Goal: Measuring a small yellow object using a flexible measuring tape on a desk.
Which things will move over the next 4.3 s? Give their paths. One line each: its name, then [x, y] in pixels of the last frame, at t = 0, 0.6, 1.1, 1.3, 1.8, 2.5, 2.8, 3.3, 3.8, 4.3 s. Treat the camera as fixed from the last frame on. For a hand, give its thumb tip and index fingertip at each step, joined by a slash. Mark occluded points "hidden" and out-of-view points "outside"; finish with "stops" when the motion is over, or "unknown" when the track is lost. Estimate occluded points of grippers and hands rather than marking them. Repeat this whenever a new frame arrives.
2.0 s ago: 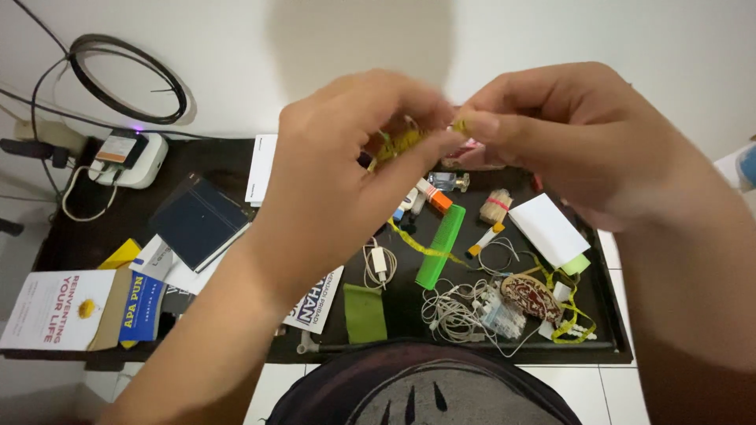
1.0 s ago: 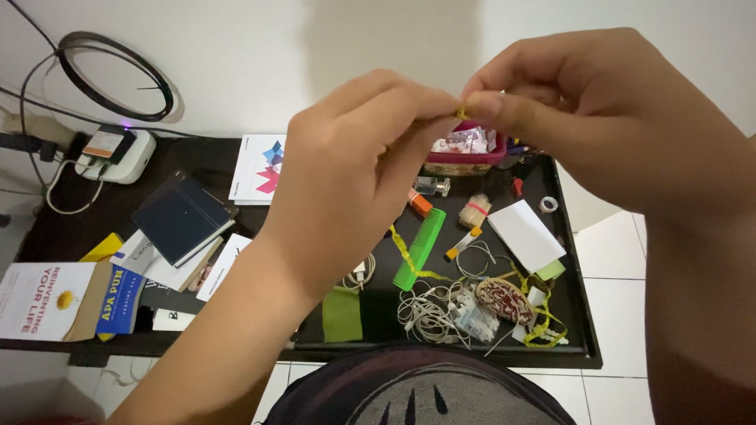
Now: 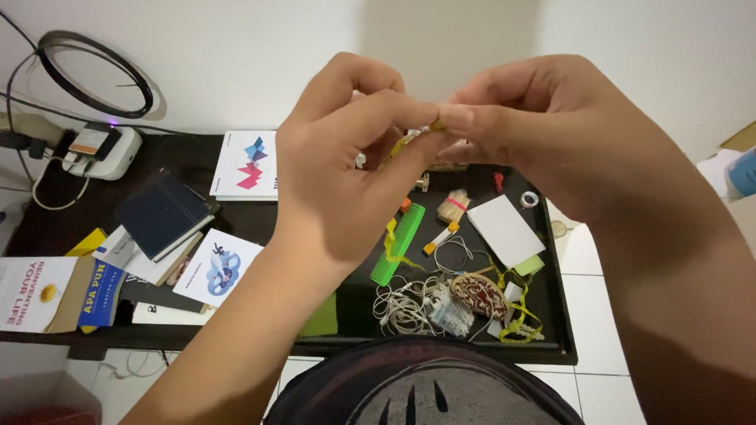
yellow measuring tape: [404, 142] [364, 234] [358, 164] [358, 175] [347, 181] [382, 192] [366, 264] [370, 263] [368, 262] [379, 185]
left hand: [443, 136]/[442, 121] [403, 141]/[400, 127] [379, 167]/[383, 132] [373, 177]/[386, 163] [375, 180]/[382, 163] [402, 199]/[404, 188] [416, 212]/[428, 194] [421, 208]/[428, 179] [407, 178]/[415, 154] [396, 190]/[402, 158]
right hand: [459, 111]/[441, 125] [414, 130]/[409, 131] [402, 136]/[395, 145] [400, 161]/[394, 173] [402, 168]/[394, 177] [411, 189]/[405, 196] [422, 196]/[411, 198] [425, 179]/[417, 192] [413, 167]/[402, 168] [406, 174]/[399, 167]

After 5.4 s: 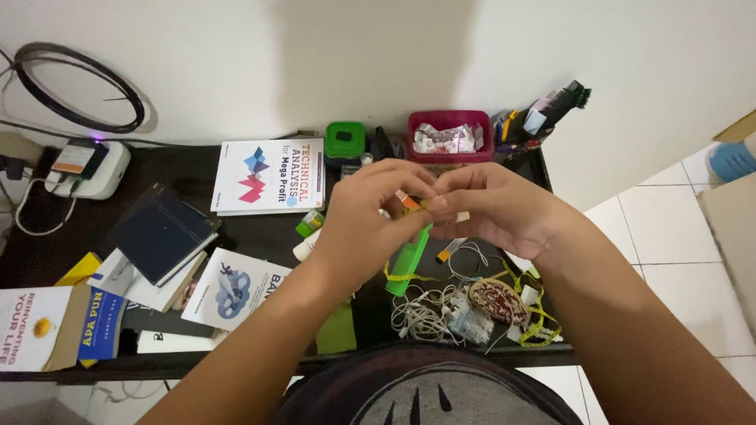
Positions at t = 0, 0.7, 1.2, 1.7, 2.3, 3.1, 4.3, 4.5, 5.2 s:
yellow measuring tape: [416, 209] [450, 220] [433, 226] [416, 222] [413, 215] [435, 211] [446, 214] [439, 234] [422, 196]
left hand: [439, 210]/[433, 197] [466, 229]/[477, 214] [463, 233]/[469, 216] [444, 231]/[438, 217] [430, 217]/[414, 210] [441, 203]/[441, 183] [442, 259]/[450, 181] [453, 259]/[451, 227] [401, 193]/[383, 155]
right hand: [438, 203]/[433, 201] [467, 219]/[447, 214] [453, 214]/[440, 217] [437, 218]/[424, 222] [434, 208]/[423, 219] [451, 194]/[437, 202] [462, 203]/[449, 222] [444, 231]/[426, 236] [435, 180]/[431, 160]

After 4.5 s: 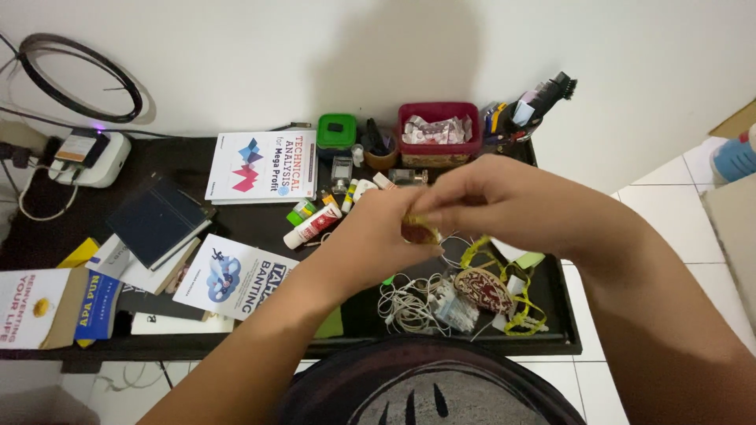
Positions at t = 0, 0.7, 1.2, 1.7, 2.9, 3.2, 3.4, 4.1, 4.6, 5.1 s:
yellow measuring tape: [423, 223] [406, 185] [395, 175] [413, 149] [416, 184] [412, 142] [412, 137] [413, 180] [426, 162] [422, 161]
left hand: [438, 249]/[436, 217] [384, 181]/[370, 145] [380, 167]/[387, 166] [393, 154]/[409, 146] [419, 127]/[414, 123] [379, 133]/[383, 118] [378, 139]/[384, 126] [392, 213]/[402, 91] [400, 189]/[390, 90] [405, 187]/[390, 115]
right hand: [426, 219]/[410, 225] [417, 169]/[413, 149] [391, 190]/[385, 155] [412, 160]/[412, 134] [427, 167]/[407, 122] [435, 150]/[423, 157] [432, 140]/[424, 148] [388, 198]/[398, 190] [401, 175]/[423, 166] [410, 175]/[428, 168]

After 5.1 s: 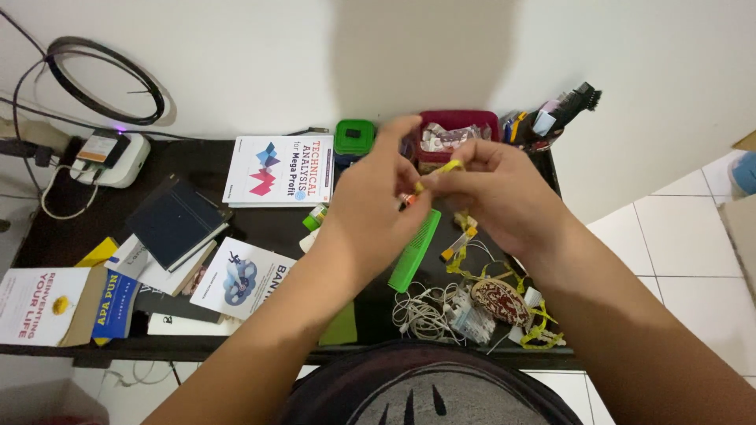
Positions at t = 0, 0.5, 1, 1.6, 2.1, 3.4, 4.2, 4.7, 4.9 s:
yellow measuring tape: [444, 169] [421, 206] [394, 193] [427, 253] [419, 204] [468, 259] [467, 263] [446, 200] [449, 225]
left hand: [427, 194]/[416, 122] [401, 220]/[425, 142] [381, 212]/[386, 133] [367, 225]/[411, 163] [428, 207]/[438, 134] [446, 230]/[471, 137] [436, 217]/[482, 135] [449, 209]/[439, 109] [442, 221]/[456, 128]
right hand: [431, 182]/[450, 175] [407, 217]/[414, 209] [399, 196]/[404, 195] [388, 225]/[385, 218] [436, 189]/[422, 193] [440, 216]/[427, 204] [431, 220]/[423, 201] [449, 196]/[424, 178] [448, 210]/[421, 196]

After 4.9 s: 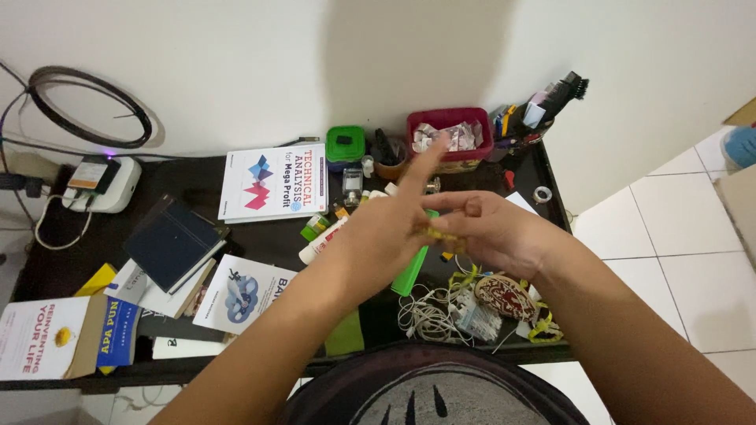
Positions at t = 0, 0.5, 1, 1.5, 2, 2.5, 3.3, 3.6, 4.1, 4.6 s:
yellow measuring tape: [439, 235] [426, 217] [424, 232] [437, 219] [431, 231] [461, 273] [421, 229] [421, 232] [482, 280] [474, 274]
left hand: [432, 232]/[437, 138] [427, 229]/[400, 124] [431, 230]/[444, 147] [442, 235]/[424, 129] [434, 229]/[464, 169] [407, 241]/[435, 160] [423, 241]/[438, 168] [425, 237]/[429, 162] [425, 249]/[457, 168] [434, 239]/[447, 162]
right hand: [437, 220]/[411, 206] [426, 213]/[407, 202] [430, 229]/[406, 209] [440, 215]/[404, 203] [441, 223]/[415, 204] [416, 243]/[404, 223] [428, 218]/[404, 208] [425, 235]/[415, 214] [439, 237]/[425, 220] [444, 227]/[413, 209]

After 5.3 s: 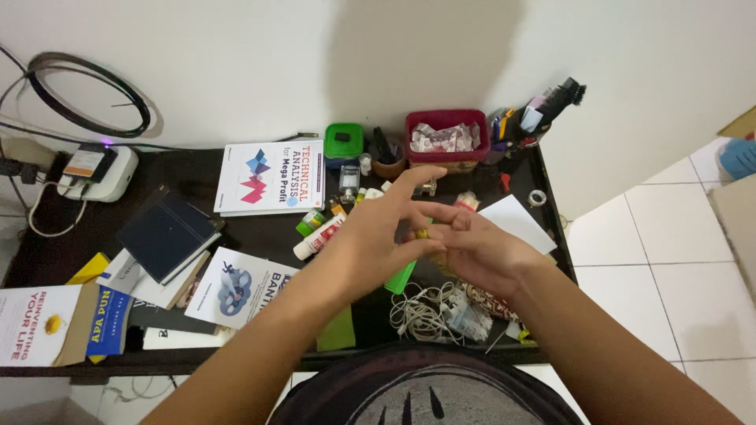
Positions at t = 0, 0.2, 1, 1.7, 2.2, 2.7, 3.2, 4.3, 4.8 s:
yellow measuring tape: [423, 234] [415, 235] [408, 226] [456, 269] [477, 231] [491, 228] [460, 227] [404, 225] [412, 229]
left hand: [437, 247]/[439, 168] [425, 248]/[444, 169] [412, 237]/[387, 143] [446, 251]/[449, 151] [485, 246]/[480, 152] [492, 242]/[488, 147] [460, 241]/[455, 147] [404, 239]/[422, 156] [409, 242]/[427, 152]
right hand: [438, 229]/[404, 210] [428, 233]/[400, 210] [417, 222]/[394, 197] [441, 233]/[420, 207] [482, 225]/[446, 204] [494, 217]/[453, 199] [464, 215]/[430, 202] [414, 217]/[389, 205] [420, 216]/[398, 205]

